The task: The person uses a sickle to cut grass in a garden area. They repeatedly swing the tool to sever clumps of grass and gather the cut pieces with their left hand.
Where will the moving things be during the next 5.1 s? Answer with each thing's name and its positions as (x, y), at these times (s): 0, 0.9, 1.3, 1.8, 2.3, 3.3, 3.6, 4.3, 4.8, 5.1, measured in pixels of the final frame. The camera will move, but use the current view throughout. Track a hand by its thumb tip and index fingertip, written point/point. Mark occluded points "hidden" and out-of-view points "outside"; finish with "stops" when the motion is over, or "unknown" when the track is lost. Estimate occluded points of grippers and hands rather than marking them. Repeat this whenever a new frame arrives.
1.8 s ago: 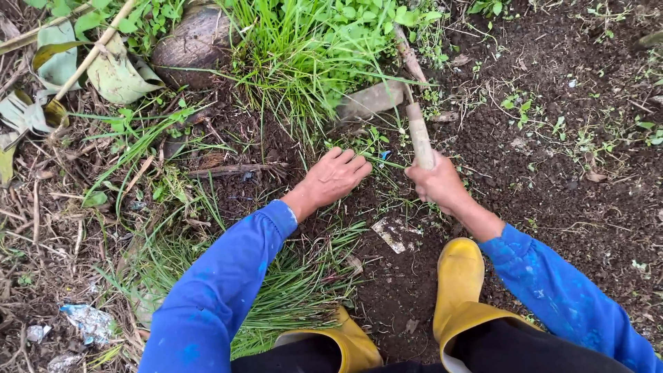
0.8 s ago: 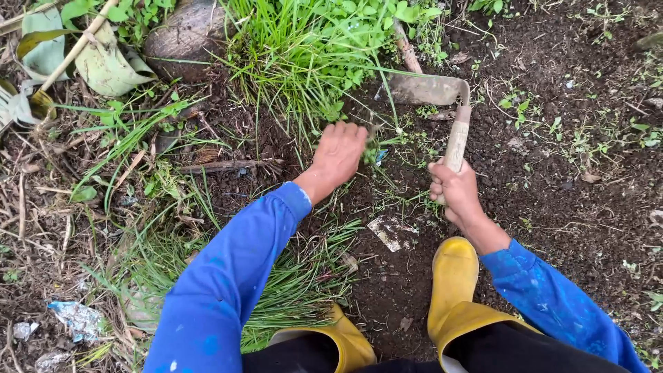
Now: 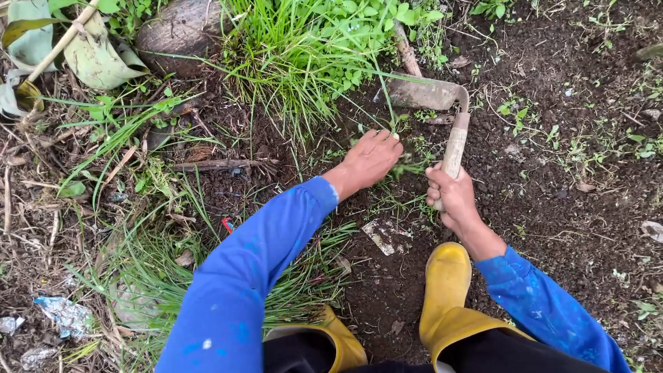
sickle with wooden handle: (461, 119) (460, 126) (460, 126) (448, 128) (456, 123) (447, 87) (418, 102) (434, 107) (414, 119) (428, 97)
bunch of cut grass and weeds: (402, 161) (409, 160) (394, 162) (379, 160) (363, 102) (332, 113) (331, 114) (327, 100) (316, 103) (303, 110)
left hand: (386, 156)/(392, 155) (391, 149)/(416, 134) (379, 154)/(391, 153) (360, 153)/(370, 150) (358, 93)/(353, 85) (336, 125)/(338, 122) (332, 132)/(335, 130) (330, 122)/(331, 108) (310, 127)/(314, 113) (309, 133)/(312, 126)
right hand: (428, 171)/(436, 171) (425, 174)/(434, 175) (424, 175)/(433, 175) (418, 178)/(425, 177) (420, 173)/(428, 175) (410, 144)/(417, 144) (398, 157)/(403, 156) (400, 163)/(405, 160) (392, 176)/(399, 175) (394, 157)/(400, 156)

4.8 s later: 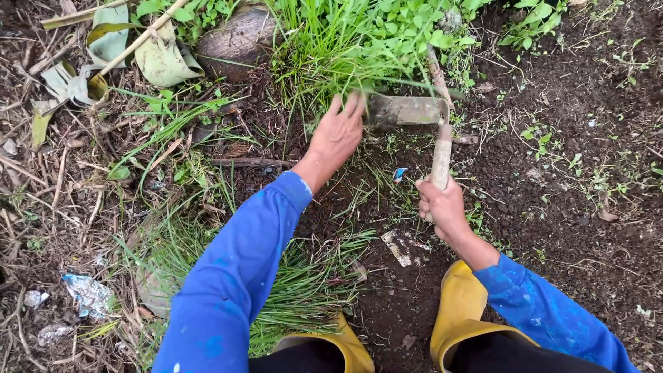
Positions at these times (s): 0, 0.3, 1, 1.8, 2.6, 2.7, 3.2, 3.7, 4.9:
sickle with wooden handle: (444, 132) (460, 111) (425, 106) (421, 99) (424, 90) (463, 72) (412, 90) (403, 90) (387, 109)
bunch of cut grass and weeds: (352, 112) (338, 118) (328, 127) (324, 130) (324, 134) (326, 133) (328, 134) (323, 137) (301, 120)
left hand: (344, 133)/(349, 121) (341, 140)/(344, 134) (336, 149)/(338, 147) (332, 151)/(335, 151) (331, 154)/(335, 152) (334, 155)/(336, 153) (327, 160)/(335, 154) (332, 160)/(333, 156) (306, 137)/(299, 130)
right hand: (419, 184)/(425, 184) (423, 165)/(428, 165) (411, 161)/(414, 158) (408, 155)/(409, 146) (404, 143)/(408, 134) (412, 132)/(416, 125) (400, 148)/(399, 136) (399, 149)/(402, 138) (382, 165)/(388, 162)

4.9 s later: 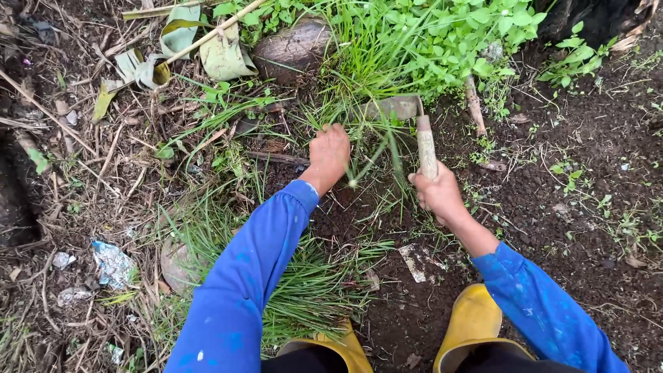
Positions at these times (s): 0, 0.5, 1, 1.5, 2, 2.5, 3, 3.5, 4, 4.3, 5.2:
sickle with wooden handle: (423, 123) (455, 111) (441, 122) (434, 125) (446, 140) (521, 127) (488, 123) (460, 152) (469, 169) (472, 183) (439, 145)
bunch of cut grass and weeds: (338, 125) (342, 135) (364, 166) (345, 121) (372, 160) (372, 172) (378, 176) (387, 181) (390, 187) (389, 190) (384, 192)
left hand: (340, 142)/(334, 135) (339, 157)/(343, 152) (351, 186)/(361, 181) (343, 144)/(345, 137) (355, 176)/(369, 174) (363, 191)/(368, 183) (376, 210)/(374, 188) (375, 203)/(378, 193) (376, 204)/(378, 201) stops
right hand: (411, 175)/(416, 173) (423, 167)/(429, 159) (419, 175)/(423, 171) (415, 178)/(420, 172) (429, 193)/(434, 190) (465, 173)/(471, 172) (448, 175)/(455, 176) (446, 201)/(451, 199) (445, 219)/(449, 217) (445, 232)/(448, 232) (428, 197)/(432, 196)

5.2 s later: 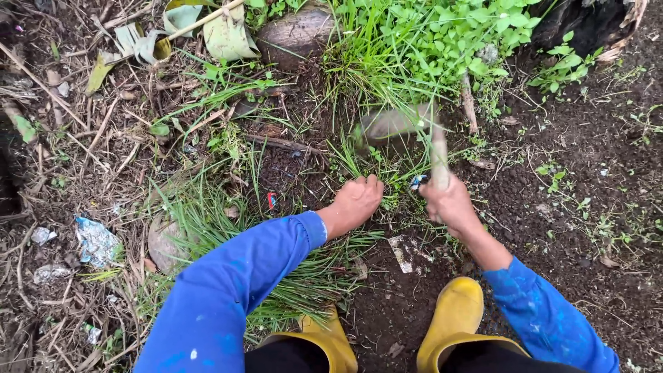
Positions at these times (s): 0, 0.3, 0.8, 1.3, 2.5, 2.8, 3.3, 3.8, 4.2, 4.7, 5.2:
sickle with wooden handle: (436, 135) (458, 116) (441, 103) (419, 164) (477, 181) (476, 182) (484, 189) stops
bunch of cut grass and weeds: (379, 181) (379, 181) (380, 180) (379, 188) (417, 194) (418, 212) (390, 162) (395, 165) (419, 230) (392, 178) (384, 185)
left hand: (369, 196)/(369, 192) (371, 195)/(370, 194) (372, 195)/(372, 194) (369, 200)/(371, 197) (401, 207)/(434, 174) (408, 220)/(413, 213) (377, 177)/(391, 147) (382, 174)/(379, 175) (406, 231)/(417, 229) (367, 185)/(386, 172) (358, 191)/(370, 184)
right hand: (422, 185)/(427, 184) (424, 169)/(430, 168) (410, 156)/(415, 152) (415, 213)/(422, 211) (441, 219)/(448, 221) (442, 219)/(448, 221) (446, 225)/(453, 227) (446, 226)/(452, 230) (446, 230)/(454, 229) (445, 229)/(451, 231) (443, 229)/(449, 230)

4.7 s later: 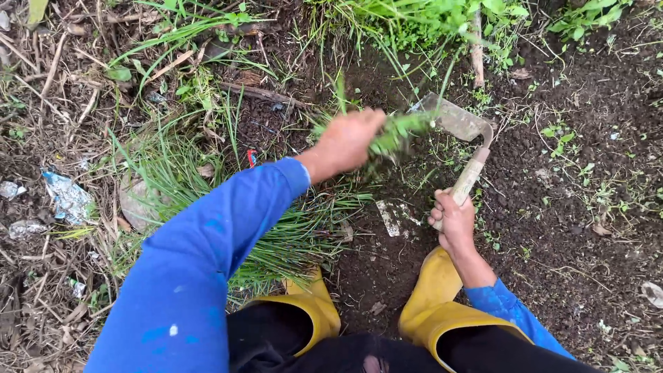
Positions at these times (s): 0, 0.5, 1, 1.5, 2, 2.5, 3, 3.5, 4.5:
sickle with wooden handle: (481, 153) (481, 153) (478, 155) (479, 156) (473, 155) (445, 144) (437, 113) (439, 84) (528, 52)
bunch of cut grass and weeds: (385, 135) (376, 142) (410, 139) (360, 163) (296, 162) (296, 204) (296, 204) (296, 204) hidden
left hand: (355, 142)/(377, 128) (346, 149)/(359, 140) (389, 146)/(395, 132) (328, 172)/(343, 154) (236, 184)/(263, 163) (241, 256)/(253, 211) (225, 244)/(250, 210) (235, 230)/(263, 208) (433, 93)/(435, 105)
right hand: (438, 192)/(444, 194) (436, 191)/(442, 193) (434, 192)/(439, 195) (433, 192)/(439, 194) (431, 194)/(439, 193) (401, 191)/(411, 192) (406, 182)/(420, 177) (421, 153)/(431, 147) (494, 119)/(500, 117)

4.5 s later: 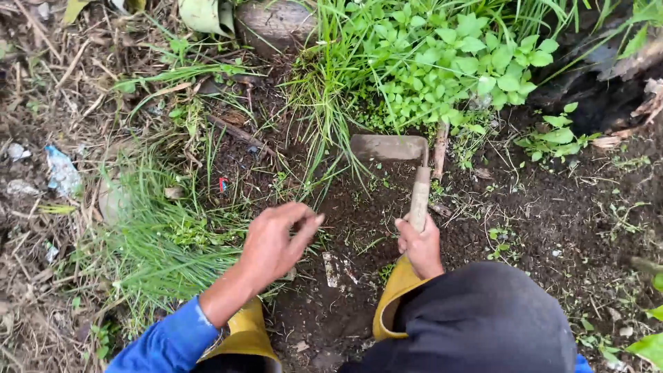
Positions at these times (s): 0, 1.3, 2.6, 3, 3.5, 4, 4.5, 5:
sickle with wooden handle: (423, 174) (442, 181) (437, 139) (454, 149) (480, 161) (458, 162) (447, 155) (492, 174)
small green weed tuft: hidden (387, 134) (356, 146) (359, 201) (375, 159) (382, 169) (370, 169) (399, 181)
left hand: (316, 223)/(319, 229) (361, 156)/(375, 146) (340, 156)/(337, 157) (343, 187)/(342, 190) (378, 153)/(388, 137) (371, 159)/(367, 161) (357, 162)/(355, 164) (391, 174)/(401, 166)
right hand: (397, 222)/(402, 221) (416, 222)/(421, 222) (403, 187)/(408, 186) (408, 192)/(413, 192) (430, 195)/(438, 196) (417, 200)/(426, 201) (416, 198)/(424, 199) (443, 205)/(451, 205)

